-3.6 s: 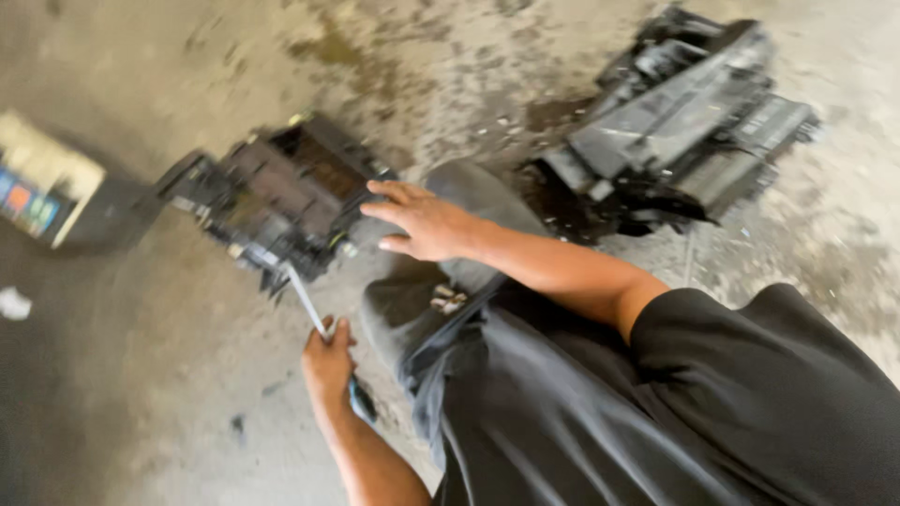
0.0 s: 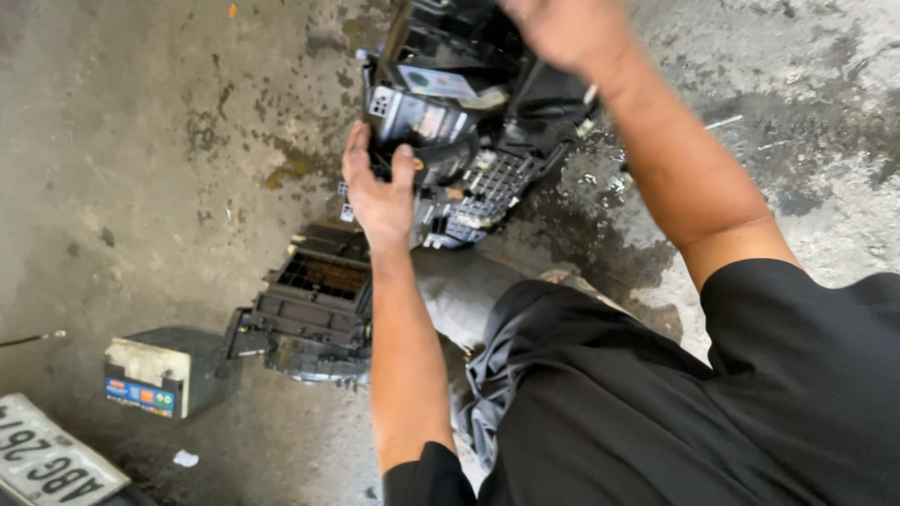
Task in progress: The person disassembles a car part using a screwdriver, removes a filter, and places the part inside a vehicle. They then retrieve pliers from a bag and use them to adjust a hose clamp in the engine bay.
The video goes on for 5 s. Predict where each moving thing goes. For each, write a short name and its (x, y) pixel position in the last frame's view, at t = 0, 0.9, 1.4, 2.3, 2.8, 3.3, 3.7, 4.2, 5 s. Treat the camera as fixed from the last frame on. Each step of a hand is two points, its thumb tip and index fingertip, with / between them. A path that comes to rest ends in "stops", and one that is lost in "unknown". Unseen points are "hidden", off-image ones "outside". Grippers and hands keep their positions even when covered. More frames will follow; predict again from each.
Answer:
large black plastic car heater housing: (464, 112) (446, 85) (537, 109) (485, 101) (453, 130) (455, 181) (460, 156) (462, 243) outside
left hand: (404, 151)/(364, 129) (488, 160)/(398, 144) (569, 202)/(551, 164) (526, 196)/(504, 175) (392, 210)/(374, 198) (390, 246)/(375, 231) (381, 229)/(368, 217) (260, 410)/(268, 389) unknown
right hand: (481, 9)/outside outside outside outside (471, 7)/outside outside/(589, 5) (532, 88)/(507, 93) (563, 74)/(555, 120) unknown

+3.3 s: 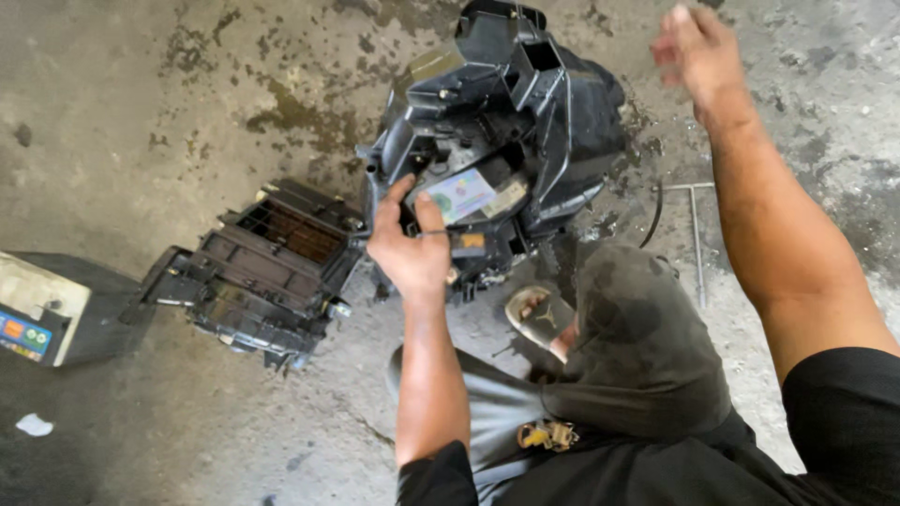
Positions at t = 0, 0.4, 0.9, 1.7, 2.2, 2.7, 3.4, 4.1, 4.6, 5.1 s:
large black plastic car heater housing: (499, 148) (488, 127) (491, 191) hidden hidden hidden hidden hidden hidden hidden
left hand: (419, 193)/(405, 173) (407, 176)/(395, 161) (229, 334)/(245, 311) unknown
right hand: (676, 2)/(660, 20) (585, 85)/(556, 86) (657, 52)/(637, 97) unknown

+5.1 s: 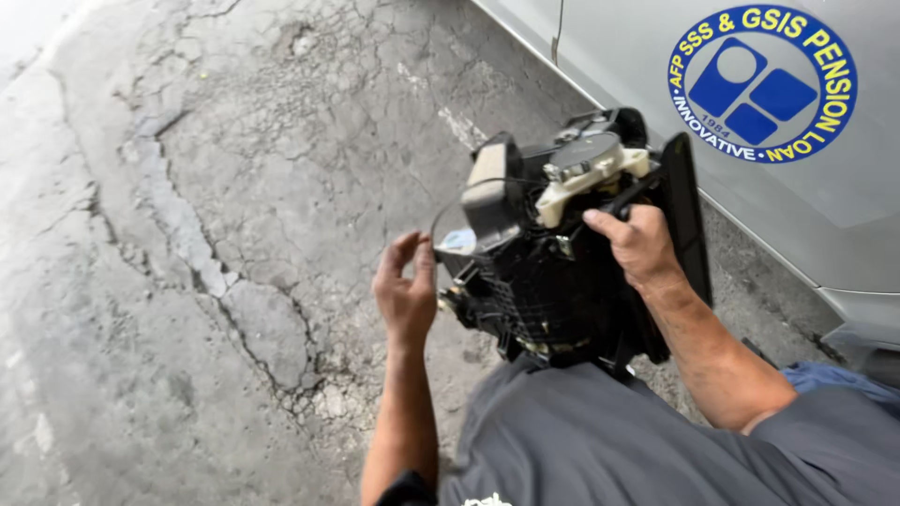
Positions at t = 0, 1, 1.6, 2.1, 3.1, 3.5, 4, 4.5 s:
large black plastic car heater housing: (570, 246) (492, 149) (482, 133) (450, 130) (451, 154) (535, 211) (603, 240) (784, 183)
silver front car door with round blue logo: (752, 112) (752, 112) (752, 112) (768, 141) (720, 471) stops
left hand: (423, 249)/(416, 238) (469, 139)/(485, 123) (448, 94)/(450, 78) (395, 90)/(392, 71) (358, 97)/(366, 87) (428, 130)/(441, 122) (529, 135)/(535, 136) (750, 33)/(749, 37)
right hand: (587, 212)/(593, 220) (429, 14)/(424, 46) outside outside (404, 312)/(427, 350) (493, 256)/(481, 248) (561, 243)/(552, 229) (730, 156)/(718, 150)

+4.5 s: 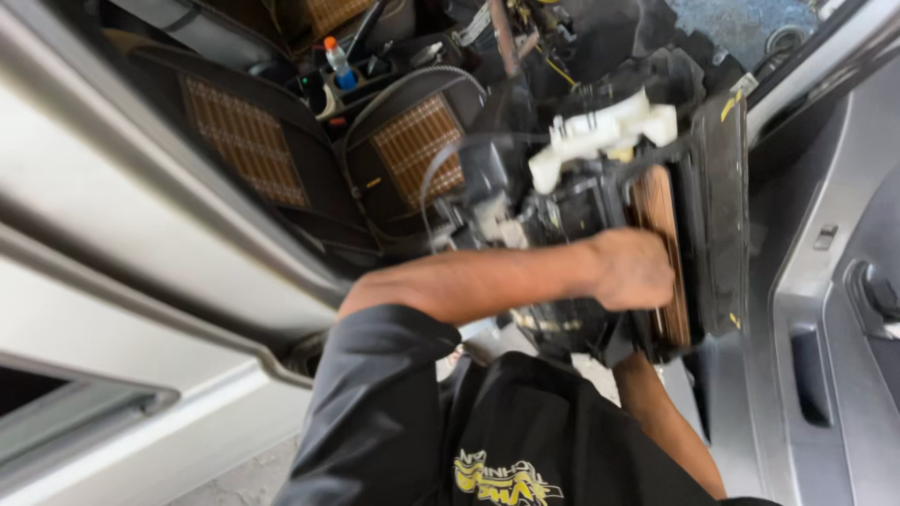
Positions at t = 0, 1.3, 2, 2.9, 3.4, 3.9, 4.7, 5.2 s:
large black plastic car heater housing: (598, 218) (457, 108) (454, 86) (456, 82) (449, 97) (449, 97) hidden hidden
silver front car door with round blue logo: (823, 323) (823, 323) (823, 323) (766, 281) (796, 423) stops
left hand: (630, 290)/(632, 291) (468, 36)/(473, 0) (490, 74)/(469, 47) (502, 81)/(475, 42) (641, 321)/(653, 290) outside outside outside
right hand: (614, 275)/(594, 276) (593, 184)/(580, 191) (722, 306)/(722, 287) (674, 312)/(703, 300) (646, 414)/(678, 416) outside outside outside

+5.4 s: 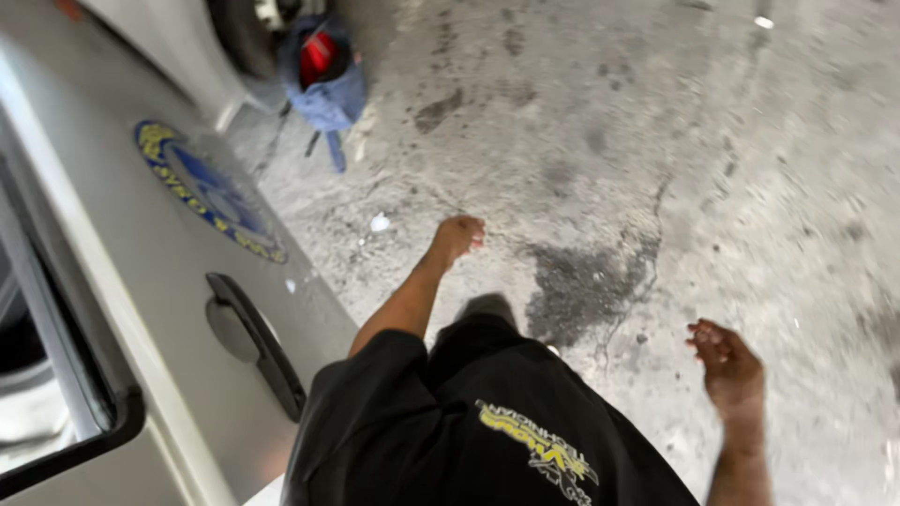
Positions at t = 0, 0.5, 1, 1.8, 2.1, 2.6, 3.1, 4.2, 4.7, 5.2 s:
blue backpack with red interior: (323, 77) (323, 77) (323, 77) (323, 77) (323, 77) (321, 65) (335, 57) (340, 79) (339, 67) (340, 64)
left hand: (474, 218)/(486, 222) (400, 137)/(403, 141) (349, 20)/(351, 27) (327, 42)/(322, 53) (299, 54)/(267, 48) (260, 47)/(251, 41) (278, 34)/(271, 24) (285, 40)/(277, 37) (294, 40)/(289, 39) (292, 39)/(285, 39)
right hand: (698, 332)/(701, 321) (573, 94)/(569, 91) outside outside (320, 47)/(315, 48) (345, 93)/(326, 88) (313, 67)/(307, 70) (330, 99)/(324, 103) (331, 99)/(325, 101) (292, 77)/(287, 82)

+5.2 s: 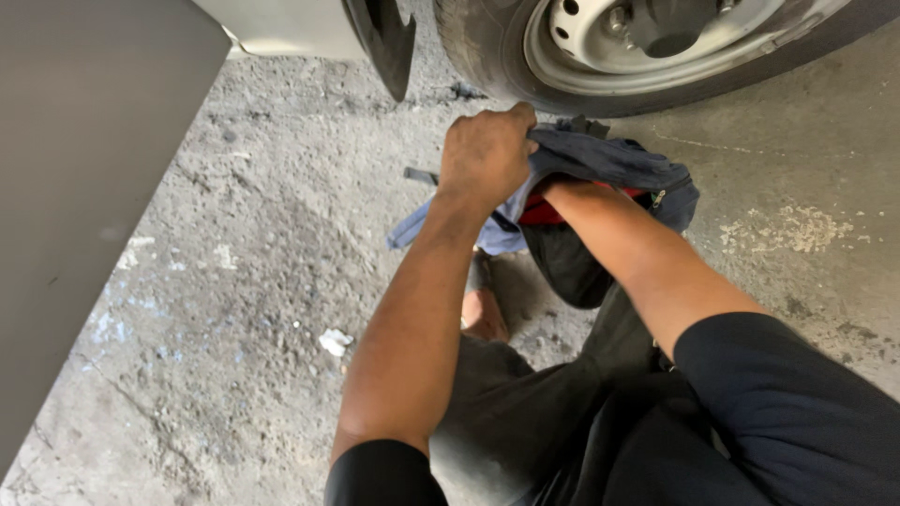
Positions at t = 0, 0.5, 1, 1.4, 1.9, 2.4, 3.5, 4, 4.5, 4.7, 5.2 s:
blue backpack with red interior: (591, 190) (578, 201) (586, 199) (596, 199) (606, 186) (582, 174) (582, 175) (581, 176) (586, 179) stops
pliers with light blue handles: hidden (580, 207) (589, 233) (551, 197) hidden hidden hidden hidden hidden hidden hidden
left hand: (533, 144)/(527, 126) (523, 138)/(515, 123) (522, 139)/(515, 122) (532, 130)/(526, 118) (542, 136)/(541, 127) (526, 149)/(533, 127) (542, 146)/(550, 128) (555, 146)/(563, 132) (556, 153)/(564, 140) (564, 158)/(564, 147) (566, 163)/(565, 147)
right hand: (484, 149)/(479, 134) (621, 229)/(633, 199) (615, 234)/(623, 225) (572, 194)/(562, 180) (531, 155)/(521, 146) (540, 162)/(535, 133) (549, 160)/(537, 145) (560, 155)/(548, 145) (559, 166)/(548, 158) (559, 167)/(548, 161) (561, 174)/(552, 169)

